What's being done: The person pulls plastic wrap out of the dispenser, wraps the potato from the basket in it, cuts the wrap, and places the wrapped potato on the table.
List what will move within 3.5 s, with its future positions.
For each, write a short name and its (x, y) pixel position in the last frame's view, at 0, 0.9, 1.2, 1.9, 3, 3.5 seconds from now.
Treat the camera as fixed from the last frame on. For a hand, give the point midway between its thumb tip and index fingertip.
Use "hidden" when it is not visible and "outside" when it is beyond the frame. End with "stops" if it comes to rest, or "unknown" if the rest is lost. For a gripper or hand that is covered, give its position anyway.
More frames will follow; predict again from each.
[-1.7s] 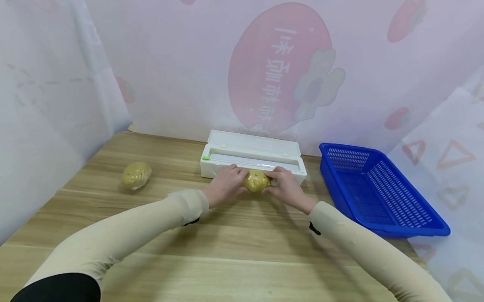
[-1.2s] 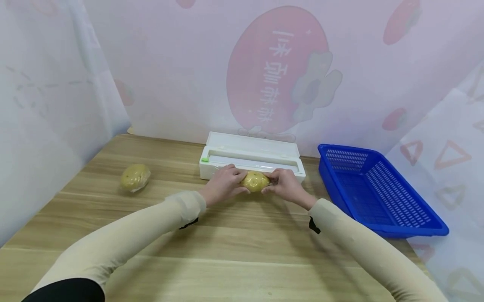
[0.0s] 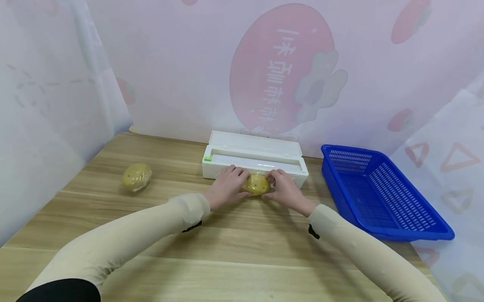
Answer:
clear plastic wrap sheet: (256, 182) (246, 183) (235, 187) stops
left hand: (241, 185) (217, 163) (208, 160) (208, 164) stops
right hand: (255, 188) (252, 183) (241, 169) (202, 157) (205, 161) (210, 163)

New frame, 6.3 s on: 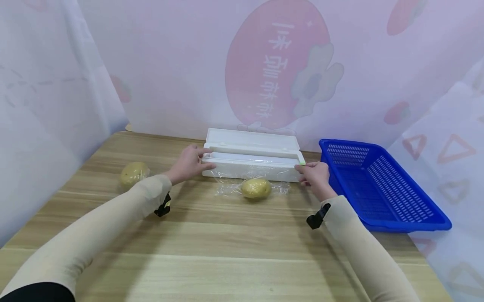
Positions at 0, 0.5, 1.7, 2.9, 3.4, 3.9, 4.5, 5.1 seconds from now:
yellow potato: (256, 189) (257, 193) (262, 200) stops
clear plastic wrap sheet: (254, 182) (255, 184) (261, 196) (260, 202) stops
left hand: (206, 160) (205, 166) (207, 178) (209, 202) (208, 203) (208, 202) (221, 187) (251, 205)
right hand: (289, 167) (287, 172) (295, 188) (290, 211) (286, 208) (282, 209) (277, 194) (252, 195)

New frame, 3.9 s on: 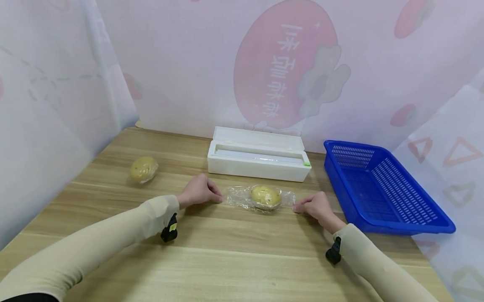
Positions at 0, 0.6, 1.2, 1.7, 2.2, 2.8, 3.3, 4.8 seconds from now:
clear plastic wrap sheet: (262, 198) (264, 197) (265, 198) (264, 206) (263, 208) (262, 208) (262, 203) (261, 199)
left hand: (213, 198) (226, 183) (256, 202) (253, 200) (251, 197) (238, 202) (246, 205) (253, 202)
right hand: (286, 207) (281, 191) (257, 192) (258, 195) (258, 195) (265, 221) (260, 220) (257, 200)

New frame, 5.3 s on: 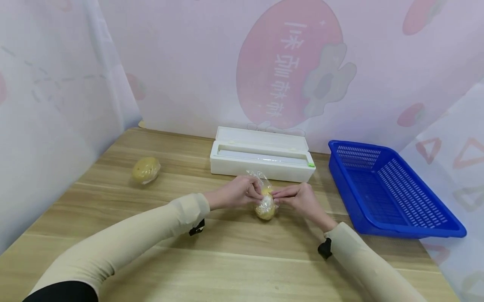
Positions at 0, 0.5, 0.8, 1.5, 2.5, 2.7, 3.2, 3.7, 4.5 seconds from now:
clear plastic wrap sheet: (265, 200) (264, 199) (263, 200) (265, 205) (267, 222) (265, 221) (266, 221) (263, 219) (264, 208)
left hand: (253, 200) (251, 202) (252, 203) (251, 203) (253, 203) (252, 202) (252, 203) (248, 215) (247, 211)
right hand: (264, 199) (257, 200) (256, 199) (262, 186) (261, 205) stops

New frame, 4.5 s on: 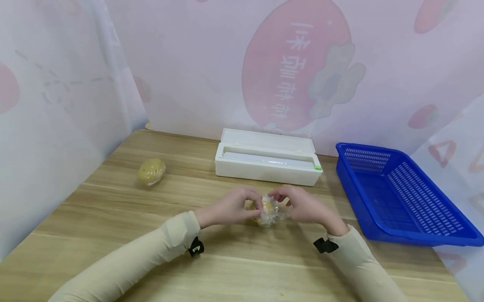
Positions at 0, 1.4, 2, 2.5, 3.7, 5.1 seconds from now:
left hand: (252, 214) (257, 208) (255, 208) (256, 209) (255, 208) (259, 207)

